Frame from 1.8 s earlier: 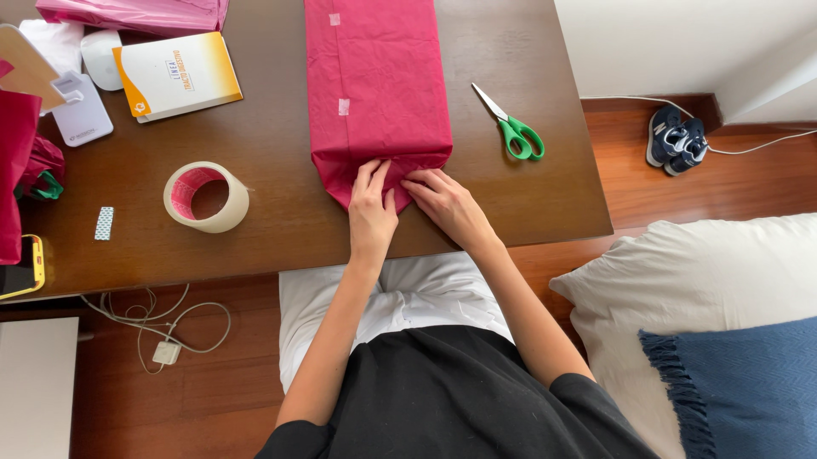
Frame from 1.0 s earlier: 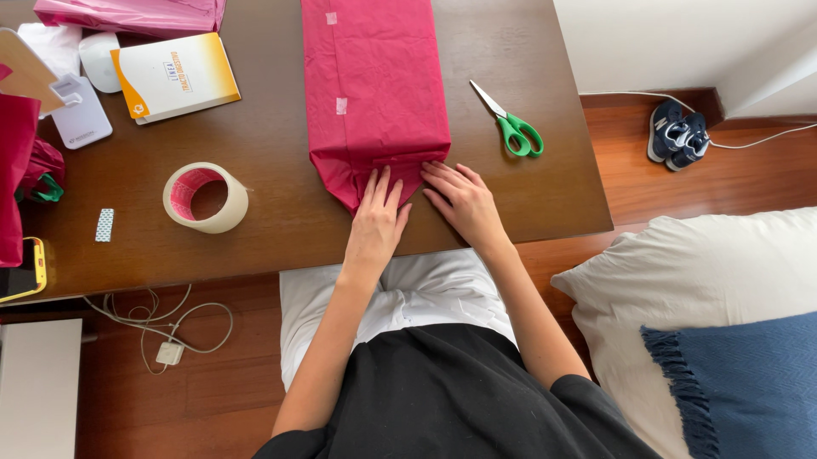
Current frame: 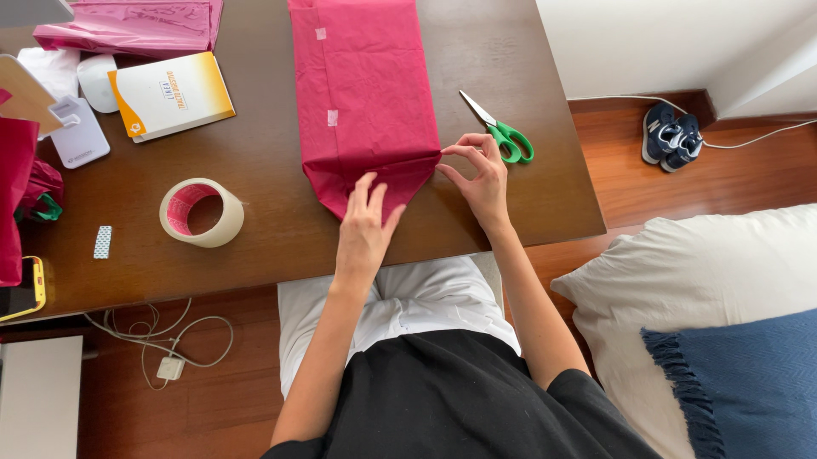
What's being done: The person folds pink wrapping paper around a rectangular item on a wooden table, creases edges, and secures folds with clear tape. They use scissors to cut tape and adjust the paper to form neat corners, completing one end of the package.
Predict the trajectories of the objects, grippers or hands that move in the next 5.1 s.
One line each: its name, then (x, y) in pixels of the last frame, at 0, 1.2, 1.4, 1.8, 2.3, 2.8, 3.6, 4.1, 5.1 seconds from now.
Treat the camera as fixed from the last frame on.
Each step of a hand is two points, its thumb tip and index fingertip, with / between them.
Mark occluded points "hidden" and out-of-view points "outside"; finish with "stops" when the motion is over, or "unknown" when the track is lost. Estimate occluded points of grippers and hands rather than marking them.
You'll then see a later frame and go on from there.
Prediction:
left hand: (400, 208)/(383, 186) (366, 166)/(361, 175) (363, 168)/(355, 165) (375, 198)/(381, 179) (351, 202)/(355, 185) (353, 222)/(317, 188) (354, 224)/(323, 199) (362, 222)/(332, 186) (329, 225)/(315, 199)
right hand: (438, 165)/(446, 148) (419, 186)/(412, 177) (412, 187)/(405, 177) (415, 197)/(401, 183) (379, 210)/(371, 198) (366, 193)/(360, 180) (365, 191)/(360, 178) (367, 195)/(358, 177) (359, 202)/(337, 182)

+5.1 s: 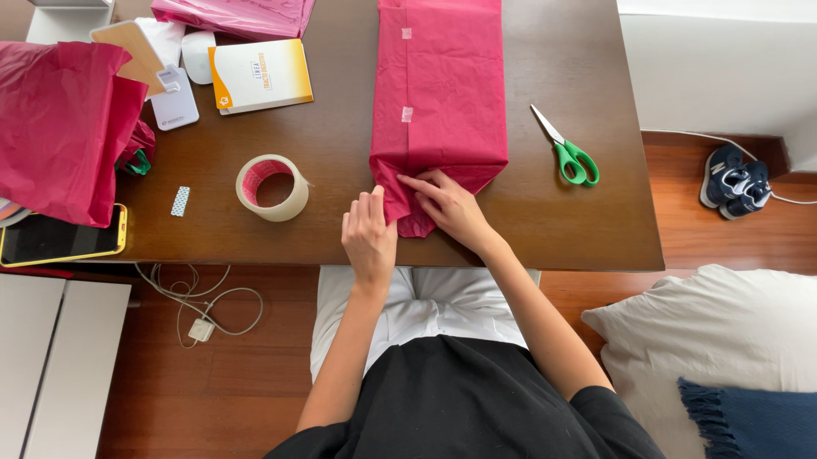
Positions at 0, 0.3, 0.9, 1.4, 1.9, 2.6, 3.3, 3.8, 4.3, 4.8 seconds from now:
left hand: (387, 214)/(381, 188) (383, 220)/(375, 193) (358, 194)/(360, 169) (404, 206)/(368, 173) (403, 217)/(364, 174) (404, 221)/(374, 178) (404, 223)/(396, 208) (431, 227)/(435, 216) (408, 200)/(413, 180) (425, 207)/(422, 173)
right hand: (419, 197)/(402, 175) (405, 195)/(390, 165) (412, 195)/(394, 170) (411, 207)/(393, 189) (405, 212)/(411, 183) (417, 205)/(416, 193) (432, 184)/(422, 181) (427, 182)/(427, 175) (437, 168)/(449, 164) (436, 184)/(447, 177)

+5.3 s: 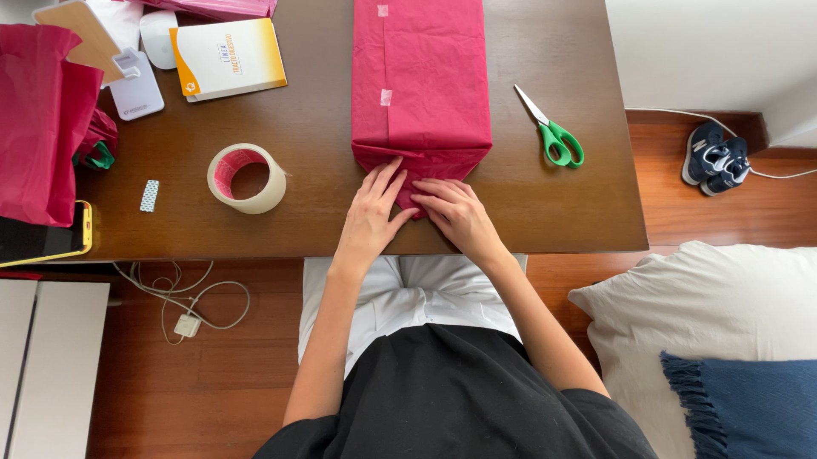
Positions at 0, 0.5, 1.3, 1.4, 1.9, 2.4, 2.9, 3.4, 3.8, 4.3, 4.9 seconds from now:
left hand: (413, 210)/(404, 173) (408, 196)/(411, 171) (390, 182)/(380, 148) (384, 174)/(370, 146) (368, 173)/(356, 145) (396, 183)/(394, 147) (391, 182)/(372, 139) (389, 180)/(357, 137) (387, 180)/(353, 137) (396, 182)/(396, 175) (402, 222)/(404, 188)
right hand: (425, 207)/(417, 192) (433, 235)/(418, 223) (407, 190)/(413, 152) (407, 190)/(416, 150) (408, 191)/(419, 151) (405, 188)/(398, 167) (411, 180)/(412, 154) (402, 160)/(397, 142) (420, 160)/(413, 145) (456, 184)/(447, 184) (433, 219)/(431, 191)

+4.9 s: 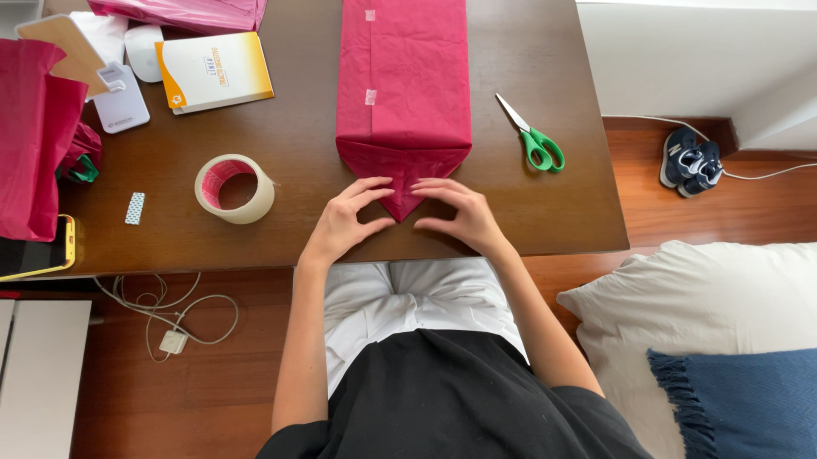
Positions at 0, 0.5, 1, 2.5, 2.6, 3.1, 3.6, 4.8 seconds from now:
left hand: (391, 224)/(392, 190) (384, 204)/(387, 190) (387, 215)/(394, 195) (384, 169)/(394, 159) (383, 170)/(393, 158) (380, 185)/(386, 172) (381, 158)/(382, 149) (374, 143)/(373, 122)
right hand: (421, 219)/(419, 192) (406, 215)/(402, 192) (408, 199)/(404, 190) (409, 182)/(408, 170) (402, 194)/(401, 180) (405, 187)/(406, 171) (422, 159)/(423, 155) (389, 181)/(376, 161)

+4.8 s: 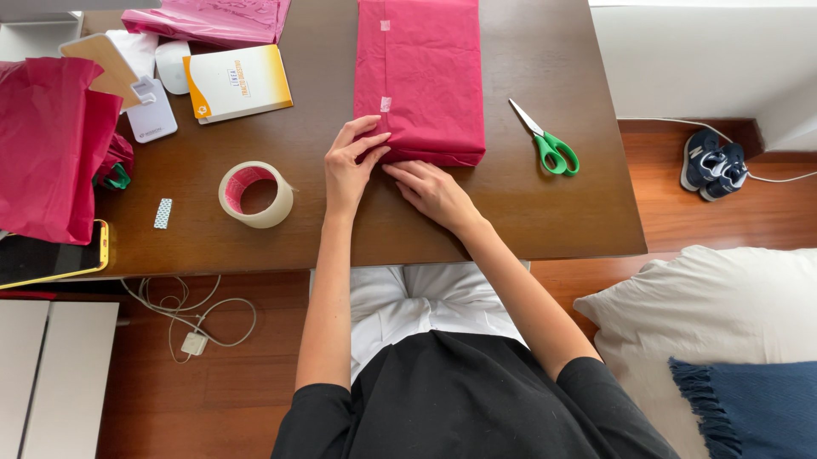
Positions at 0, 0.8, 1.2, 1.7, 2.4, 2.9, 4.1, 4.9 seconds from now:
left hand: (388, 149)/(388, 130) (389, 151)/(386, 133) (390, 152)/(389, 134) (396, 150)/(381, 128) (373, 136)/(365, 114) (371, 153)/(355, 122) (362, 150)/(356, 147) (407, 146)/(399, 116)
right hand: (403, 187)/(390, 167) (422, 166)/(416, 159) (413, 151)/(436, 134) (429, 154)/(454, 127) (457, 152)/(476, 136) stops

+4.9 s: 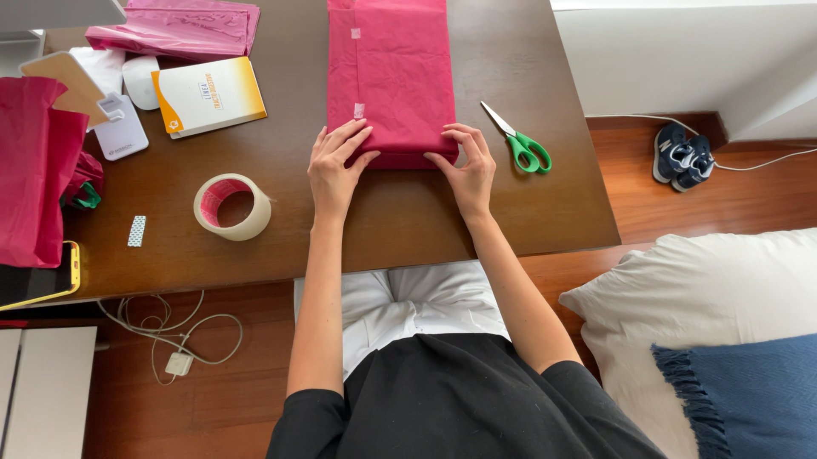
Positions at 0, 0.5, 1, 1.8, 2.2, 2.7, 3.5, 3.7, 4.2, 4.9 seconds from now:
pink wrapping paper around a box: (391, 77) (389, 81) (385, 82) (386, 79) (385, 78) (381, 78) (374, 89) stops
roll of clear tape: (232, 207) (232, 207) (232, 207) (232, 207) (232, 207) (232, 207) (232, 207) (232, 207) (243, 207) (297, 209)
left hand: (379, 150)/(369, 121) (394, 157)/(382, 123) (392, 154)/(380, 125) (392, 151)/(380, 124) (392, 152)/(380, 124) (390, 152)/(378, 125) (218, 237)/(213, 220) (234, 237)/(231, 222) (275, 216)/(246, 192) (310, 206)/(301, 199)
right hand: (426, 153)/(445, 135) (404, 162)/(429, 115) (435, 165)/(476, 122) (443, 160)/(460, 143) (451, 152)/(461, 147) (463, 143)/(465, 142) (614, 190)/(609, 209) (582, 171)/(583, 203) (468, 134)/(493, 173) (422, 182)/(423, 165)

